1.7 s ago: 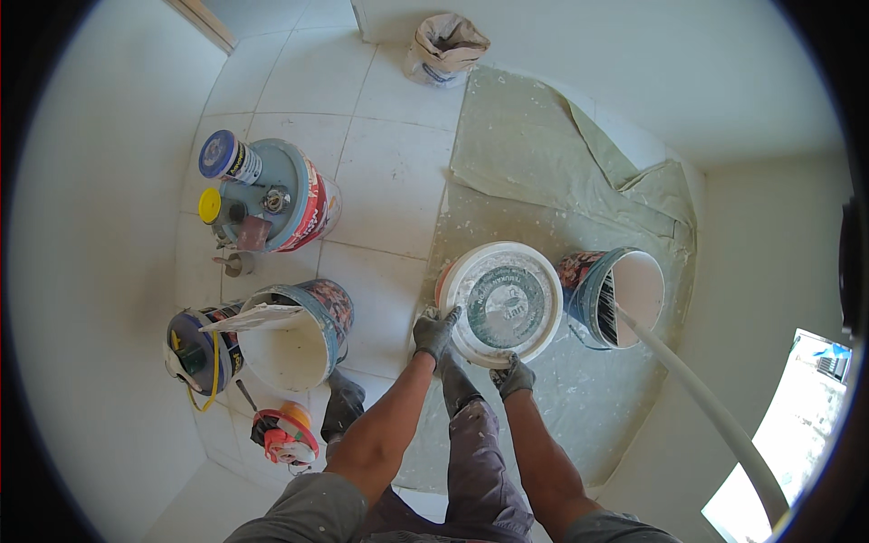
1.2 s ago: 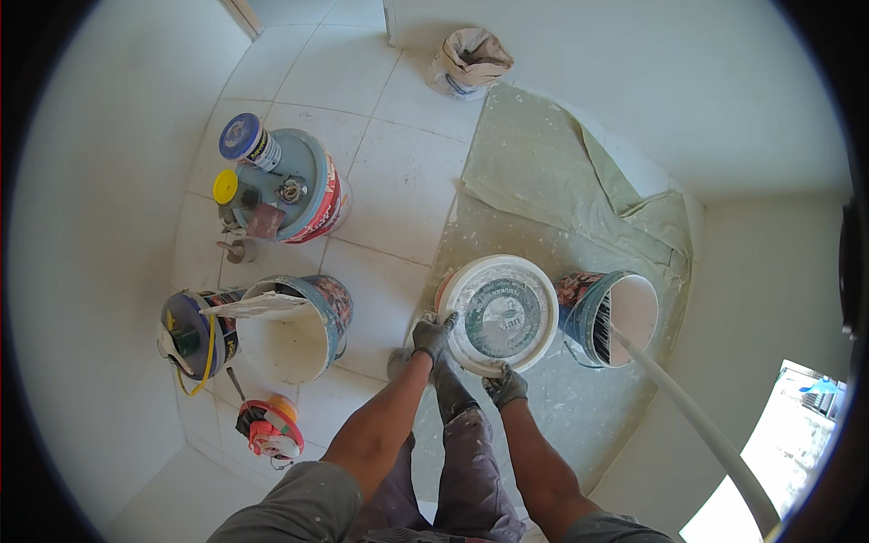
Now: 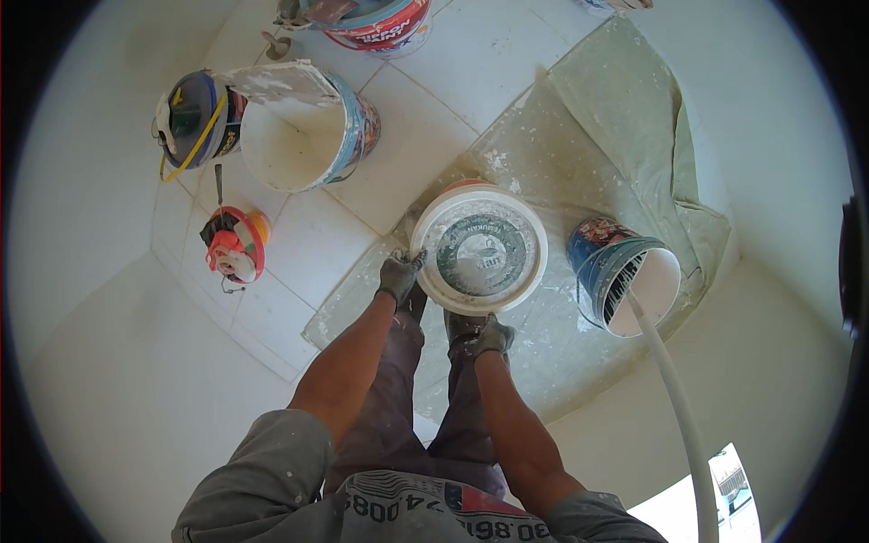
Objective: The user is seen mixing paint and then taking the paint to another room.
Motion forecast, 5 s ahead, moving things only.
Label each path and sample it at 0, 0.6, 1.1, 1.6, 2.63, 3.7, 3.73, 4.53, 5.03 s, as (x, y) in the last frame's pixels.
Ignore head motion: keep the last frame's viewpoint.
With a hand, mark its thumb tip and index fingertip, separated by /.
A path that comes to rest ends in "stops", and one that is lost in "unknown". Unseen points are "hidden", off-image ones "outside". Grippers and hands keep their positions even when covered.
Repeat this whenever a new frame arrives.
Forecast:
white bucket with orange label: (467, 189) (427, 202) (439, 199) (430, 204) (421, 202) (438, 200) (443, 201) (446, 229) (454, 199)
round white lid with green label: (479, 252) (472, 254) (486, 248) (478, 251) (463, 249) (460, 251) (459, 252) (451, 259) (462, 245)
left hand: (423, 255)/(415, 257) (428, 265)/(421, 259) (428, 252)/(433, 259) (436, 240)/(437, 236) (426, 235)/(427, 230) (449, 203)/(443, 203) (449, 204)/(442, 203) (448, 201)/(444, 197) (464, 202)/(457, 181)
right hand: (486, 316)/(492, 321) (424, 234)/(420, 226) (434, 232)/(433, 227) (441, 229)/(436, 225) (431, 238)/(417, 218) (449, 221)/(445, 195) (450, 225)/(446, 199) (460, 227)/(443, 211) (487, 206)/(487, 167)

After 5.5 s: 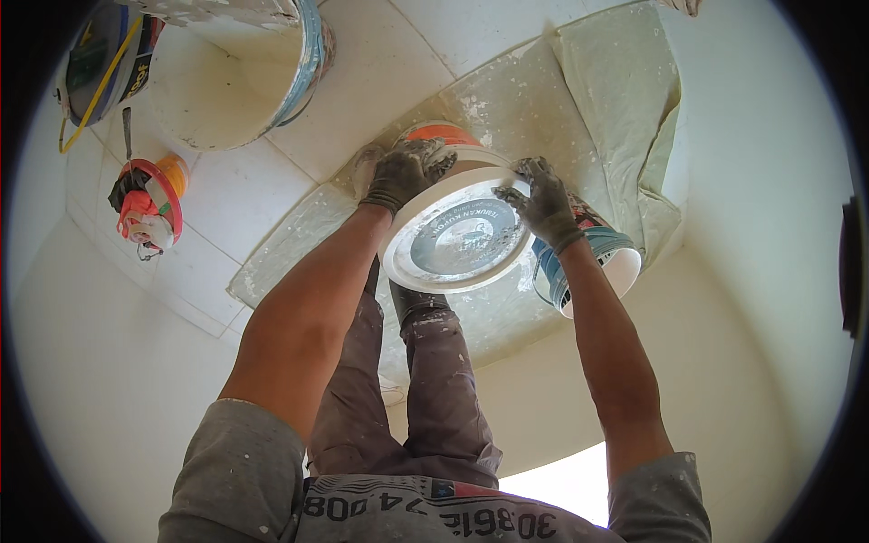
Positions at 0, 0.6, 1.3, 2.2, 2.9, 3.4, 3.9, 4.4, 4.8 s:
white bucket with orange label: (455, 156) (449, 201) (453, 164) (465, 161) (450, 215) (415, 194) (436, 210) (448, 213) (447, 211)
round white lid with green label: (459, 232) (468, 275) (468, 247) (478, 245) (529, 317) (527, 370) (497, 361) (484, 317) (476, 314)
left hand: (444, 161)/(435, 144) (433, 157)/(426, 145) (440, 157)/(424, 142) (425, 150)/(414, 138) (429, 146)/(410, 141) (399, 126)/(384, 121) (425, 137)/(407, 130) (449, 137)/(417, 137) (448, 135)/(416, 132)
right hand: (499, 193)/(513, 163) (521, 257)/(523, 228) (494, 225)/(524, 182) (513, 233)/(524, 226) (505, 304)/(530, 285) (490, 353)/(503, 337) (457, 391)/(465, 387) (453, 333)/(461, 334) (444, 327)/(453, 328)

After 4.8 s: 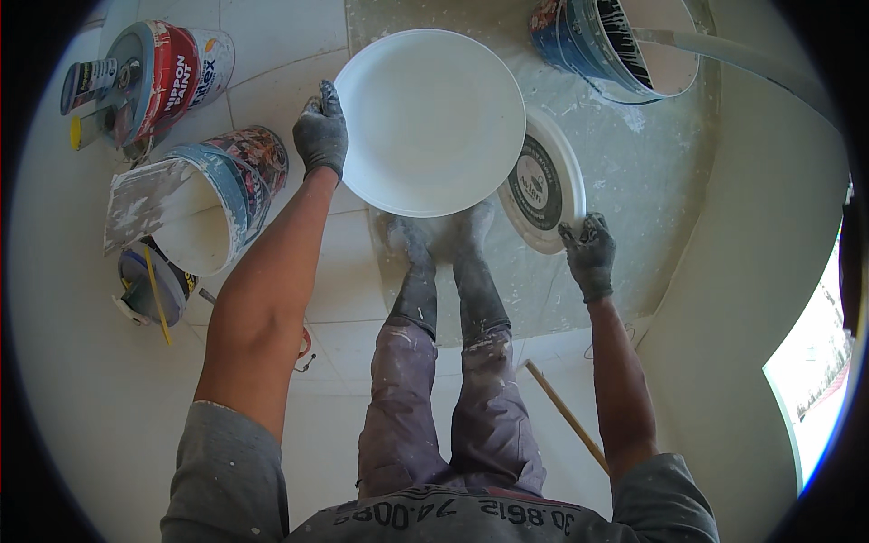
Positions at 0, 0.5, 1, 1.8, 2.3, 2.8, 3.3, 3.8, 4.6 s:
white bucket with orange label: (428, 124) (413, 123) (423, 125) (434, 125) (424, 126) (332, 269) (296, 347) (298, 303) (318, 287)
round white lid with green label: (542, 181) (570, 191) (538, 194) stops
left hand: (327, 84)/(327, 109) (317, 83)/(313, 108) (322, 85)/(322, 110) (336, 89)/(338, 108) (329, 91)/(334, 115) (241, 249)/(275, 239) (249, 301)/(260, 287) (324, 338)/(343, 330) (339, 324)/(361, 312)
right hand: (560, 229)/(572, 222) (562, 231)/(569, 228) (541, 246)/(549, 244) (532, 139)/(517, 132) (512, 139)/(507, 140) (424, 309)/(433, 286) (370, 448)/(376, 433) (321, 413)/(326, 379) (350, 415)/(336, 396)

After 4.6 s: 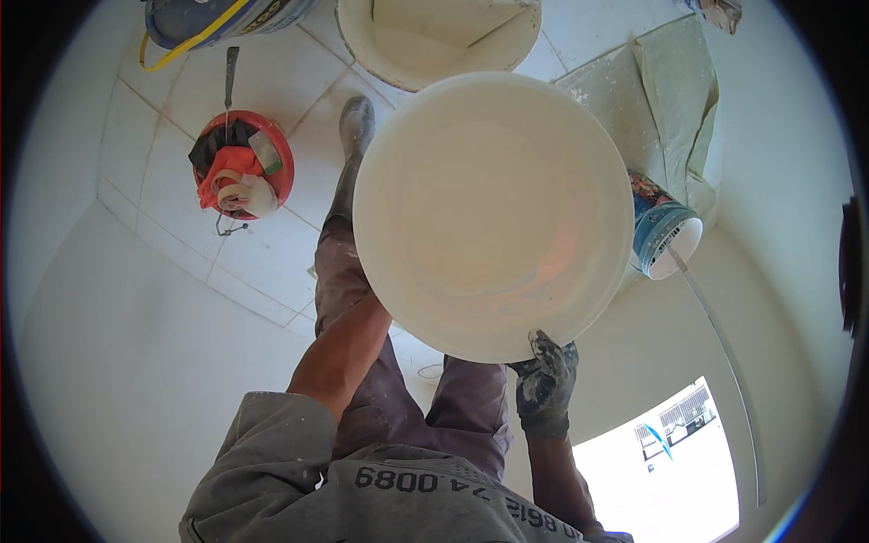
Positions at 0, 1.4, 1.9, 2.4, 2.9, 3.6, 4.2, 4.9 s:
white bucket with orange label: (493, 217) (500, 221) (504, 223) (535, 194) (545, 182) (513, 224) stops
left hand: (399, 237)/(437, 245) (396, 180)/(433, 179) (399, 183)/(432, 181) (424, 215)/(447, 216) (471, 201)/(480, 200) (448, 210)/(459, 214) (442, 206)/(453, 215) (449, 208)/(460, 217)
right hand: (520, 350)/(529, 330) (531, 338)/(542, 311) (535, 334)/(544, 311) (555, 291)/(552, 280) (542, 254)/(540, 243) (465, 286)/(475, 273) (478, 273)/(472, 258) (485, 272)/(481, 264)

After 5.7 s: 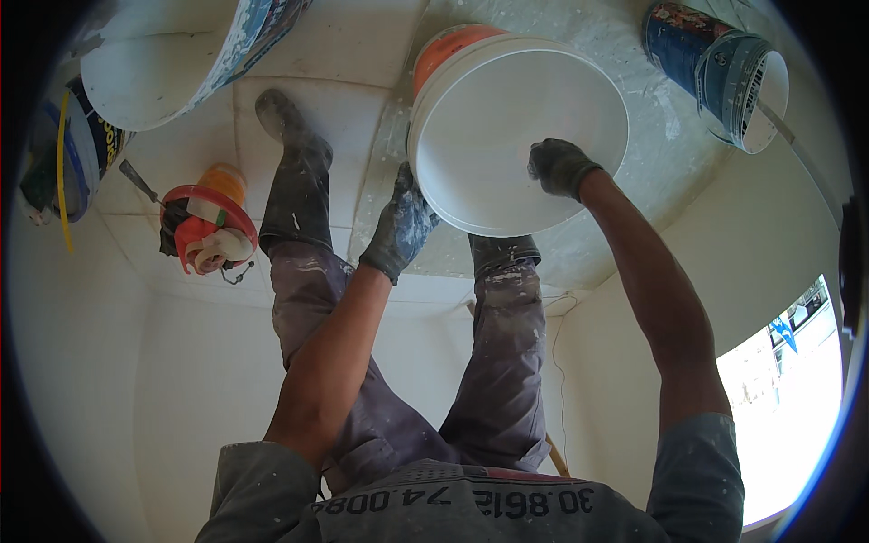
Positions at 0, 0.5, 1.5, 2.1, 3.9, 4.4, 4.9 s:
paint-stained flat board: (149, 16) (149, 16) (149, 16) (149, 16) hidden outside outside
left hand: (402, 170)/(429, 157) (408, 172)/(434, 164) (382, 179)/(391, 169) (295, 293)/(256, 268) (301, 268)/(274, 245) unknown
right hand: (543, 173)/(539, 170) (535, 177)/(534, 176) (441, 295)/(442, 287) (410, 224)/(409, 220) unknown

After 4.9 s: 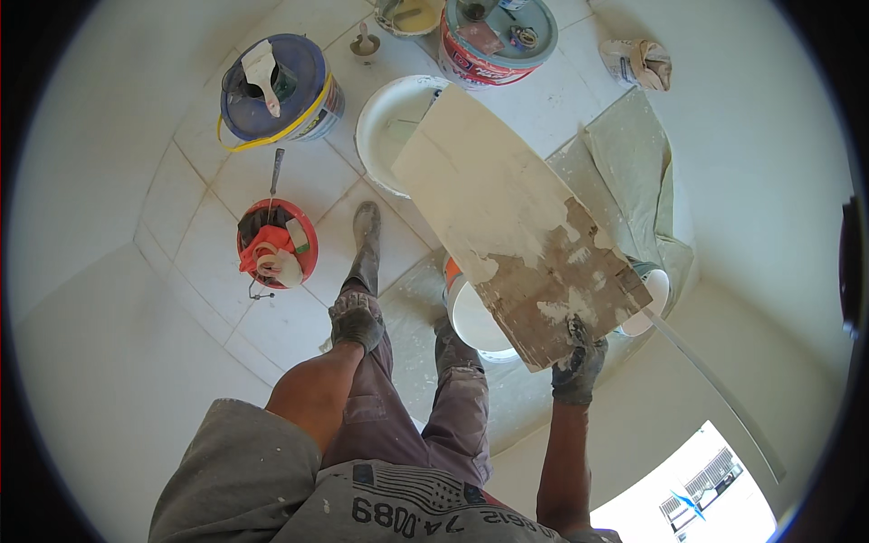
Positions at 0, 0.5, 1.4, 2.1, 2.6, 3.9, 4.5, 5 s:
paint-stained flat board: (516, 228) (486, 245) (550, 408) (525, 345) (513, 323) (517, 333) (501, 315) (510, 318)
right hand: (572, 328)/(584, 312) (545, 330)/(541, 315) (581, 491)/(582, 482) (535, 368)/(537, 373) (509, 338)/(516, 332) (505, 353)/(509, 337) (506, 325)/(498, 319) (517, 340)/(521, 327)

